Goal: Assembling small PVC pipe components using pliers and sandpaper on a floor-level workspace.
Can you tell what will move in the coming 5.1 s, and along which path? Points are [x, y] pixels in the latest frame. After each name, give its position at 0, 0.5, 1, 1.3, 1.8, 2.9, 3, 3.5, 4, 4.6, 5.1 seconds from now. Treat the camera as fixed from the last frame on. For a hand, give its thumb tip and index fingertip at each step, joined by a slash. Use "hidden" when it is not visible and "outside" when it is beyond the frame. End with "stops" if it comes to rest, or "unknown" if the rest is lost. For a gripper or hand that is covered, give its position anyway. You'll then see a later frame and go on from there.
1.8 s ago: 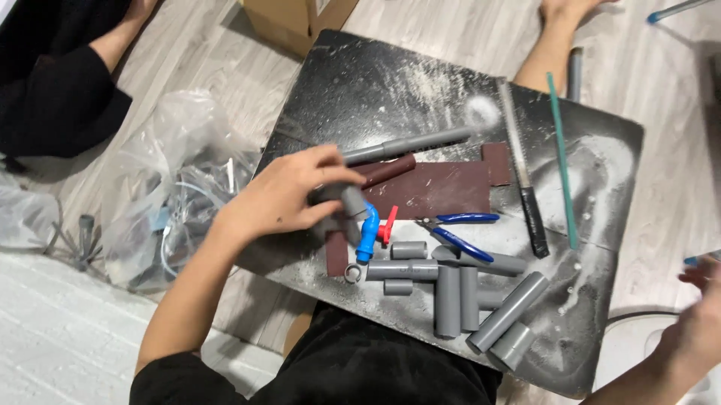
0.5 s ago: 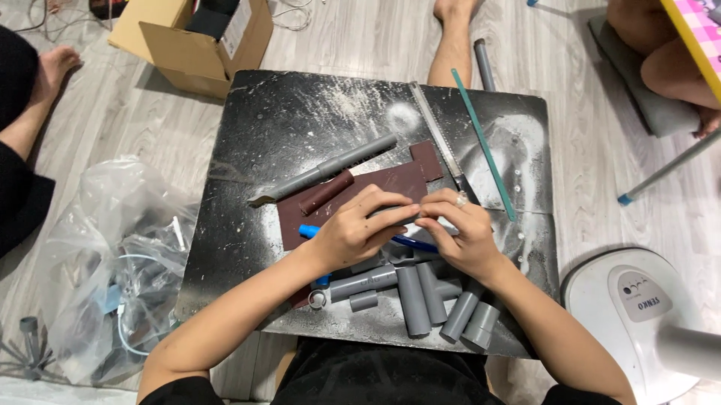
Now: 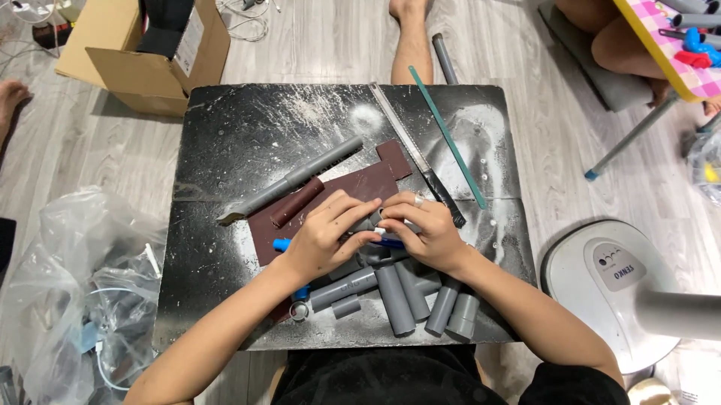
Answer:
gray PVC elbow fitting: [363, 223] [356, 224] [351, 228] [353, 232] [352, 232] [345, 238] [345, 237] [343, 220] [341, 224] [346, 227] [345, 245]
small gray PVC ring: hidden hidden [370, 220] [371, 221] [371, 222] [380, 219] [377, 218] [373, 222] [366, 230] [368, 234] [366, 249]
left hand: [379, 232]/[380, 201] [374, 227]/[377, 202] [378, 234]/[375, 204] [373, 229]/[380, 208] [369, 230]/[375, 207] [366, 241]/[364, 215] [367, 239]/[363, 216] [365, 221]/[362, 207] [375, 237]/[356, 211] [371, 236]/[358, 219] [372, 253]/[360, 237]
right hand: [385, 217]/[383, 223] [378, 219]/[379, 225] [377, 217]/[376, 224] [373, 222]/[372, 229] [375, 225]/[378, 219] [378, 225]/[382, 223] [378, 221]/[379, 224] [374, 230]/[378, 232] [384, 231]/[369, 232] [378, 233]/[382, 227] [373, 246]/[371, 246]

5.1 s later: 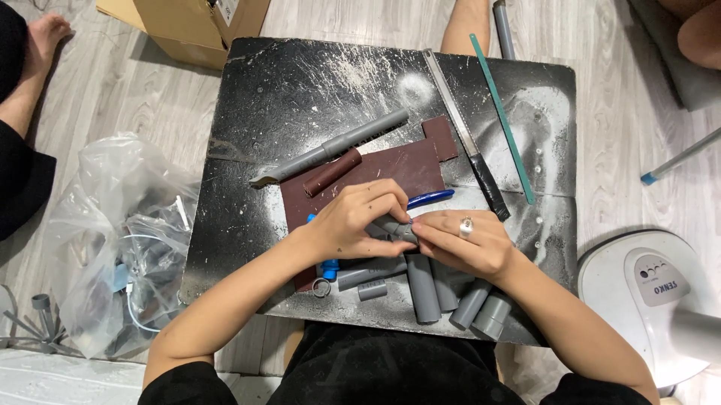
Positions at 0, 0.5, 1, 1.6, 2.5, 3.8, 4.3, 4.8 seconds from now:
gray PVC elbow fitting: [384, 225] [386, 215] [385, 218] [378, 228] [379, 247] [386, 182] [383, 178] [394, 179]
small gray PVC ring: [408, 232] [413, 222] [410, 226] [401, 235] [405, 244] [437, 208] [443, 193] [416, 211]
left hand: [412, 237]/[402, 219] [420, 233]/[406, 206] [417, 237]/[407, 206] [416, 241]/[400, 219] [410, 241]/[397, 238] [393, 184]/[394, 159] [388, 179]/[392, 154] [421, 219]/[420, 201]
right hand: [417, 231]/[414, 230] [423, 220]/[425, 224] [418, 227]/[423, 228] [414, 231]/[413, 232] [407, 248]/[414, 246] [431, 204]/[432, 194] [441, 189]/[444, 182] [430, 204]/[425, 208]

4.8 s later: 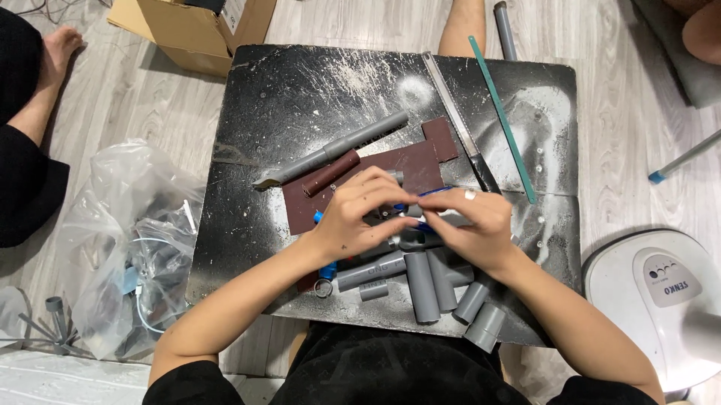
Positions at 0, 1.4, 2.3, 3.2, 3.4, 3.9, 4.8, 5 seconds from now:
gray PVC elbow fitting: [390, 180] hidden [375, 191] stops
small gray PVC ring: [412, 210] [393, 188] [389, 174] [423, 126] [402, 136] [383, 160] [378, 163] [377, 163]
blue-handled cutting pliers: [421, 211] [433, 217] [447, 204] stops
long saw knife with black handle: [464, 137] [464, 137] [464, 137] [465, 131] [483, 95] [397, 165] [394, 173] [394, 173]
left hand: [418, 218]/[416, 200] [397, 200]/[401, 169] [388, 187]/[389, 153] [427, 139]/[428, 113] [402, 143]/[404, 120] [379, 170]/[386, 150] [382, 172]/[380, 153] [381, 172]/[376, 153]
right hand: [426, 203]/[421, 207] [423, 222]/[418, 200] [495, 182]/[506, 151] [481, 169]/[487, 160] [489, 140]/[480, 145] [425, 209]/[417, 218] [423, 216]/[417, 219] [421, 217]/[416, 220]

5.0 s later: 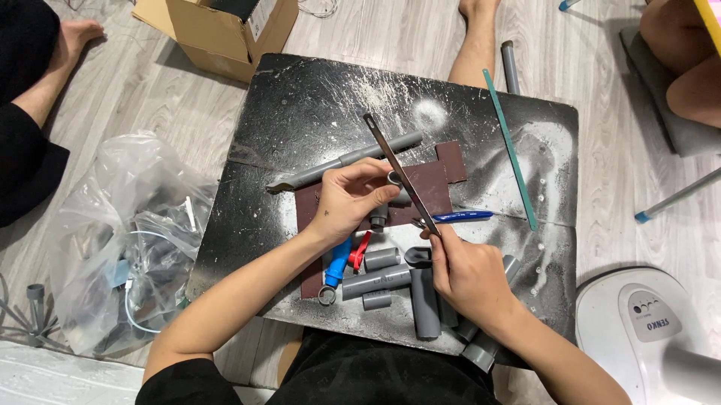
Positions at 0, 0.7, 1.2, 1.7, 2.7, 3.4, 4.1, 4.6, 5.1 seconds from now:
small gray PVC ring: [395, 180] [398, 179] [399, 180] [403, 183] [389, 170] [390, 174] [414, 198] [396, 177] [401, 182]
long saw knife with black handle: [412, 191] [423, 194] [427, 198] [427, 195] [419, 202] [419, 201] [431, 191] [424, 200] [437, 185]
left hand: [399, 189]/[396, 171] [403, 189]/[398, 175] [405, 191]/[400, 177] [410, 194]/[405, 178] [393, 180]/[390, 168] [391, 183]/[388, 169] [423, 211]/[415, 195] [399, 185]/[398, 168] [406, 191]/[407, 173]

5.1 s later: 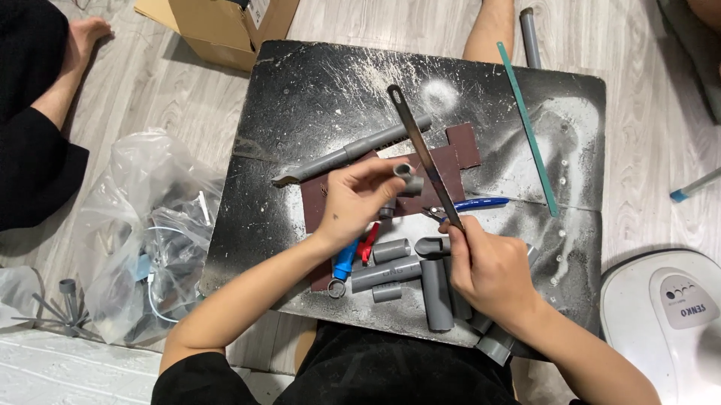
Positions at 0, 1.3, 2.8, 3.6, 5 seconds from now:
small gray PVC ring: [403, 172] [403, 174] [417, 191] stops
blue-handled cutting pliers: [465, 211] [454, 217] [453, 224] stops
long saw knife with black handle: [435, 177] [499, 169] stops
left hand: [410, 182]/[410, 162] [397, 172]/[413, 161] [411, 198]/[423, 168] [410, 198]/[422, 166] [413, 202]/[424, 180]
right hand: [456, 225]/[447, 234] [467, 228]/[477, 213] [439, 224]/[432, 218] stops

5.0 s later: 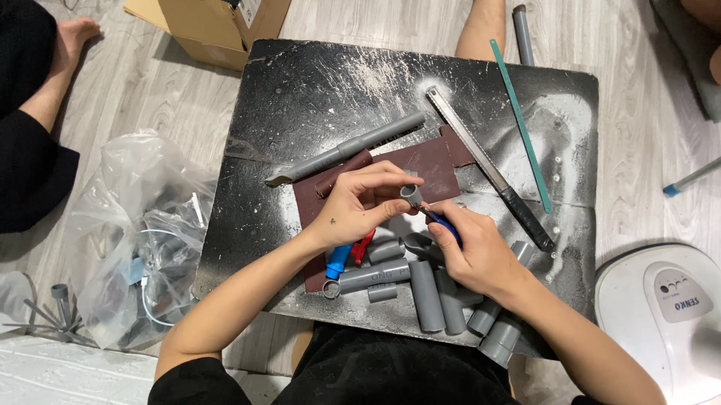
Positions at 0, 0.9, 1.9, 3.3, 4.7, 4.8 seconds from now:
right hand: [432, 221]/[424, 221] [432, 212]/[433, 233] [434, 213]/[421, 220] [434, 217]/[423, 227] [431, 215]/[423, 230] [431, 216]/[425, 234]

